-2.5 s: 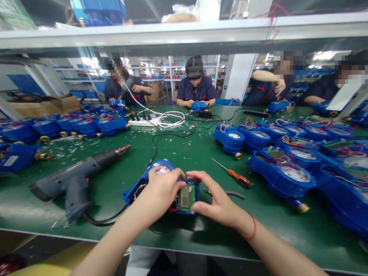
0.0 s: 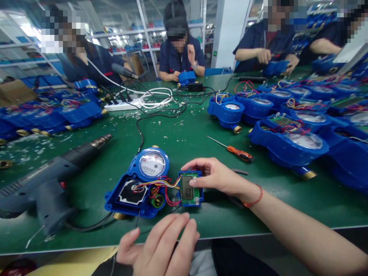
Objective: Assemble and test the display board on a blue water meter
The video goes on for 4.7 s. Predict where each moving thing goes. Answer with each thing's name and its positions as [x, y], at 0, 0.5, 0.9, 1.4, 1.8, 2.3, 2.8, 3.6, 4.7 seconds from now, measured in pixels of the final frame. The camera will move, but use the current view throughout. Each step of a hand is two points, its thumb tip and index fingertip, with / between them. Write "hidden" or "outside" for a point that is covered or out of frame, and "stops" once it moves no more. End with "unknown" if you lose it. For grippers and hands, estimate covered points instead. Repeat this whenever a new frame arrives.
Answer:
LCD display board in blue frame: [190, 189] [191, 190] [192, 184] [187, 178] [187, 182] [187, 184] stops
left hand: [183, 232]/[191, 228] [166, 194]/[174, 184] [162, 201]/[170, 191] [172, 199]/[175, 188] [174, 197]/[176, 198] [178, 198]/[176, 205] [180, 203]/[183, 209] [177, 201]/[183, 203] [177, 204]/[182, 207]
right hand: [188, 186]/[181, 173] [187, 186]/[181, 174] [191, 180]/[181, 171] [187, 185]/[182, 165] [188, 182]/[186, 176] [183, 176]/[180, 171] [173, 170]/[178, 174] [188, 182]/[176, 176] [191, 178]/[183, 184]

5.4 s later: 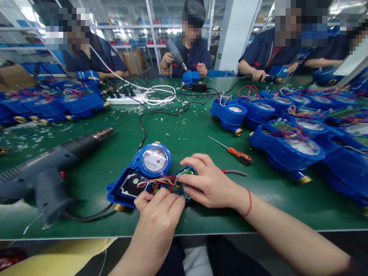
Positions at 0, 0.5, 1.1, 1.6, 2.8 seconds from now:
blue water meter: [141, 178] [141, 178] [141, 178] [141, 179] [147, 183]
left hand: [179, 200]/[183, 205] [180, 200]/[183, 205] [181, 206]/[185, 206] [184, 207]/[183, 210] [139, 174]/[136, 152]
right hand: [188, 188]/[180, 182] [186, 191]/[178, 181] [193, 198]/[175, 167] [192, 195]/[171, 175] [192, 184]/[176, 168]

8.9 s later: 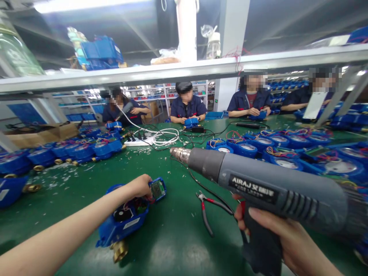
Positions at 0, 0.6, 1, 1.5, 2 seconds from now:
gray heat gun: [267, 186] [186, 165] [187, 168] [193, 165] [241, 157]
red and gray cutting pliers: [209, 207] hidden hidden hidden [188, 207]
left hand: [156, 192]/[154, 191] [153, 190]/[156, 181] [154, 189]/[154, 187] [144, 199]/[152, 181] [187, 211]/[186, 200]
right hand: [246, 206]/[234, 197] [182, 173]/[177, 172] [180, 173]/[174, 170] [182, 177]/[180, 168] [227, 178]/[217, 171]

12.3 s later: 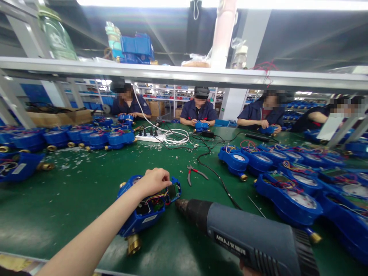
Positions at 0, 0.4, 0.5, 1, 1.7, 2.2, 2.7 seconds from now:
gray heat gun: hidden [281, 208] [281, 191] [272, 182] stops
left hand: [173, 181]/[167, 184] [171, 172]/[168, 181] [172, 172]/[169, 182] [170, 191]/[181, 170] [168, 192]/[177, 170] [172, 199]/[172, 178] [176, 195]/[173, 181]

